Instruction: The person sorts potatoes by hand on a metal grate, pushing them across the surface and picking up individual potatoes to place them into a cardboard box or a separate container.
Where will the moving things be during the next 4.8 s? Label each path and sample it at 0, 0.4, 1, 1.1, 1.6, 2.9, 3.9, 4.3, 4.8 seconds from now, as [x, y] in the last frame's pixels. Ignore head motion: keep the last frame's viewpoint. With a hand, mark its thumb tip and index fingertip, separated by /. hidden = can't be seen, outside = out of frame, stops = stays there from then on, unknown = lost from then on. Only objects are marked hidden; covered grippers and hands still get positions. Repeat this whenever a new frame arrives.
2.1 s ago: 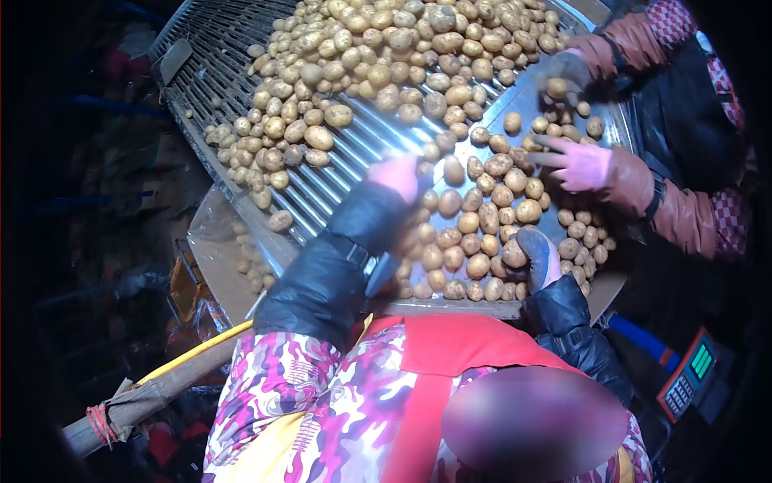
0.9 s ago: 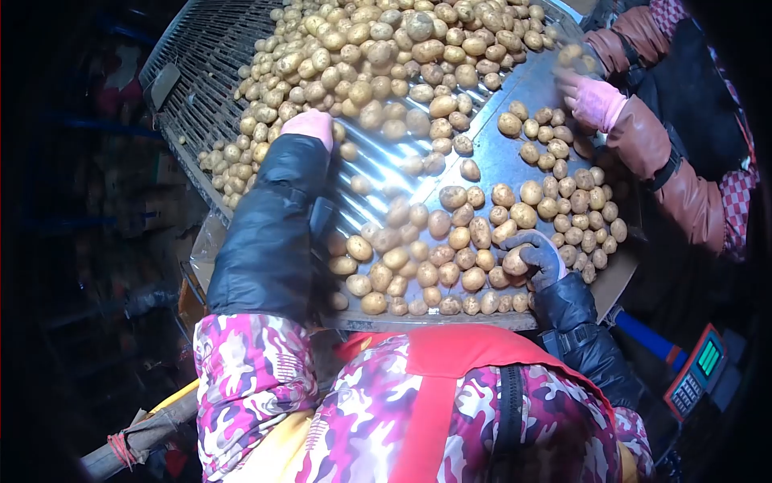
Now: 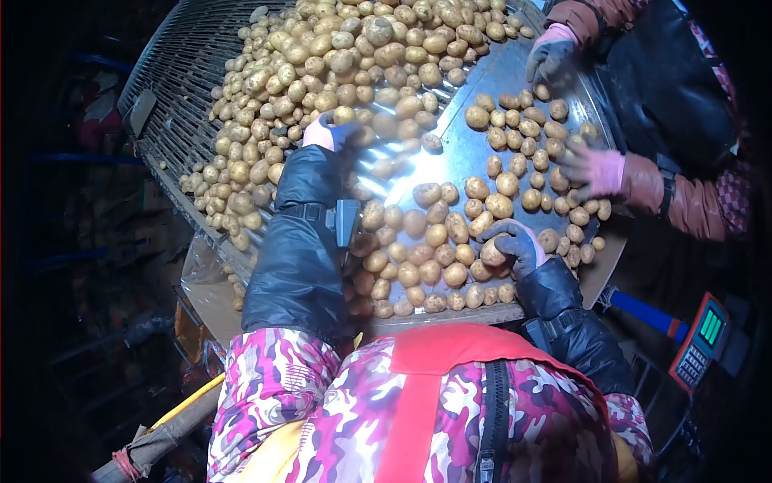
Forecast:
brown potato: [493, 252] [491, 254] [492, 258] [491, 256] [474, 231] hidden hidden hidden hidden
round yellow potato: hidden hidden hidden hidden hidden [331, 209] [331, 331] [284, 382] hidden
pile of loose potatoes: [428, 248] [428, 248] [428, 248] [428, 248] [418, 250] [406, 233] [406, 233] [406, 233] [451, 251]
left hand: [359, 120]/[345, 115] [316, 145]/[321, 141] [342, 96]/[352, 103] [343, 98]/[353, 104] [347, 161]/[361, 153] [279, 378]/[272, 359] [297, 320]/[324, 299] [289, 366]/[290, 358] [334, 274]/[300, 260]
right hand: [500, 244]/[487, 239] [496, 240]/[481, 238] [488, 225]/[477, 234] [486, 224]/[476, 232] [458, 203]/[453, 187] [305, 206]/[286, 190] [411, 272]/[406, 265] [408, 334]/[388, 327] [476, 231]/[476, 192]

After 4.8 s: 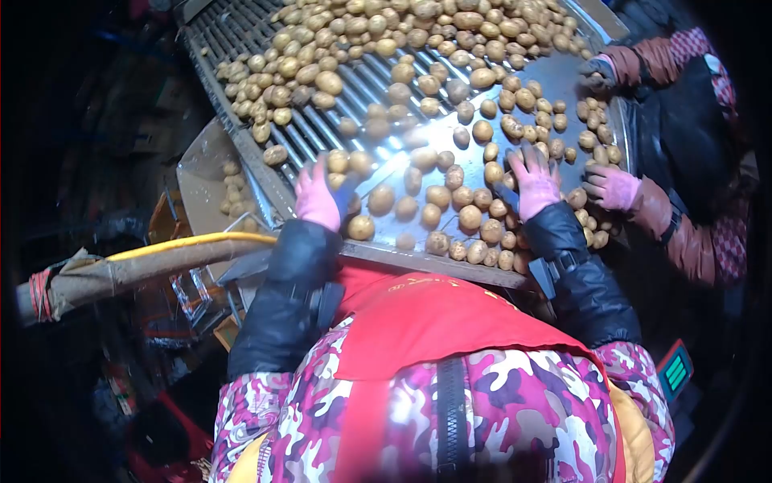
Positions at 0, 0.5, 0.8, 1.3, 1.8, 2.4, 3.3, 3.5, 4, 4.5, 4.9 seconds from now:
pile of loose potatoes: [464, 205] [489, 206] [485, 202] [470, 200] [491, 185] [485, 169] [485, 169] [485, 169] [485, 169] [475, 136] [461, 146]
left hand: [352, 181]/[322, 158] [378, 92]/[360, 77] [474, 77]/[458, 56] [409, 156]/[401, 121] [468, 189]/[483, 157] [420, 94]/[406, 103] [232, 154]/[249, 137] [278, 125]/[284, 117] [277, 68]/[254, 74] [407, 4]/outside outside
right hand: [498, 187]/[508, 153] [510, 266]/[523, 233] [513, 262]/[526, 231] [506, 267]/[517, 236] [524, 145]/[532, 120] [495, 229]/[496, 194] [492, 224]/[496, 191] [493, 234]/[499, 197] [521, 269]/[535, 244] [519, 274]/[534, 245] [521, 278]/[535, 254]

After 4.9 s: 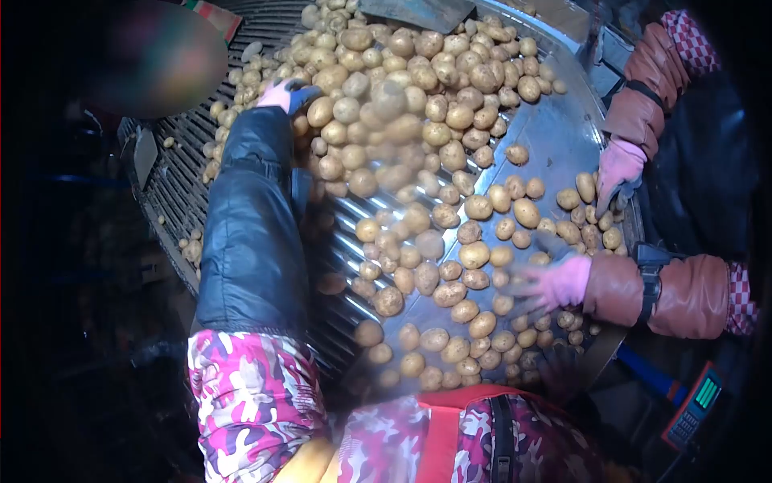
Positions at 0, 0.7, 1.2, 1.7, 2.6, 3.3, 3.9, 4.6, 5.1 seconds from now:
pile of loose potatoes: [446, 272] [422, 291] [426, 292] [418, 290] [445, 290] [442, 306] [442, 306] [447, 346] [423, 346]
left hand: [307, 95]/[304, 87] [333, 216]/[330, 190] [298, 210]/[281, 191] [365, 352]/[363, 312] [401, 168]/[383, 140] [323, 390]/[350, 376] [270, 454]/[271, 446] [448, 415]/[469, 406] [451, 388]/[469, 376]
right hand: [533, 388]/[543, 363] [528, 392]/[540, 358] [529, 387]/[540, 357] [529, 385]/[541, 359] [530, 389]/[542, 362] [534, 373]/[543, 348] [534, 377]/[540, 356] [541, 394]/[548, 379] [495, 382]/[499, 355]

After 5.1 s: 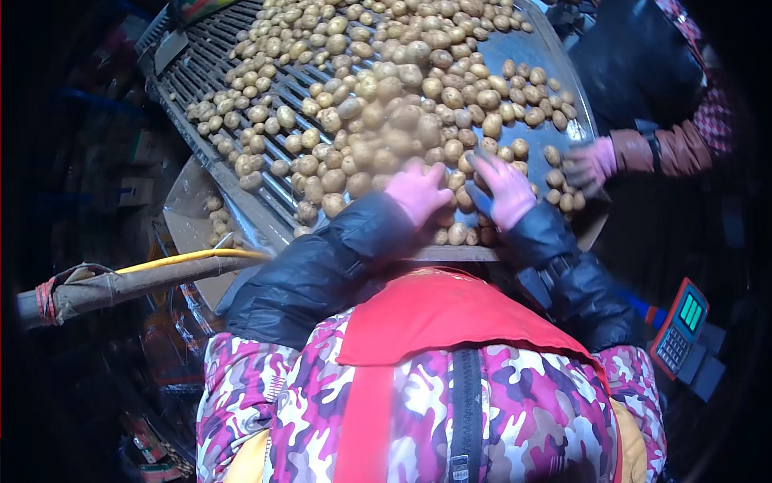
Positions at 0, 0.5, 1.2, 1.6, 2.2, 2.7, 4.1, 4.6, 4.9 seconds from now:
oval potato: hidden [433, 131] [387, 195] [319, 283] hidden hidden hidden hidden hidden
pile of loose potatoes: [404, 151] [358, 153] [358, 153] [358, 153] [451, 130] [503, 143] [462, 160] [443, 119] [441, 145]
left hand: [426, 208]/[445, 196] [320, 203]/[326, 173] [241, 285]/[247, 285] [302, 262]/[320, 250] [306, 219]/[326, 203] [505, 206]/[507, 195] [328, 249]/[329, 231] [454, 147]/[467, 116] [420, 97]/[420, 70]
right hand: [471, 189]/[473, 154] [435, 125]/[428, 111] [385, 156]/[364, 181] [371, 201]/[366, 193] [395, 203]/[391, 171] [484, 223]/[494, 205] [490, 222]/[488, 213] [488, 219]/[490, 197] [486, 221]/[491, 199]

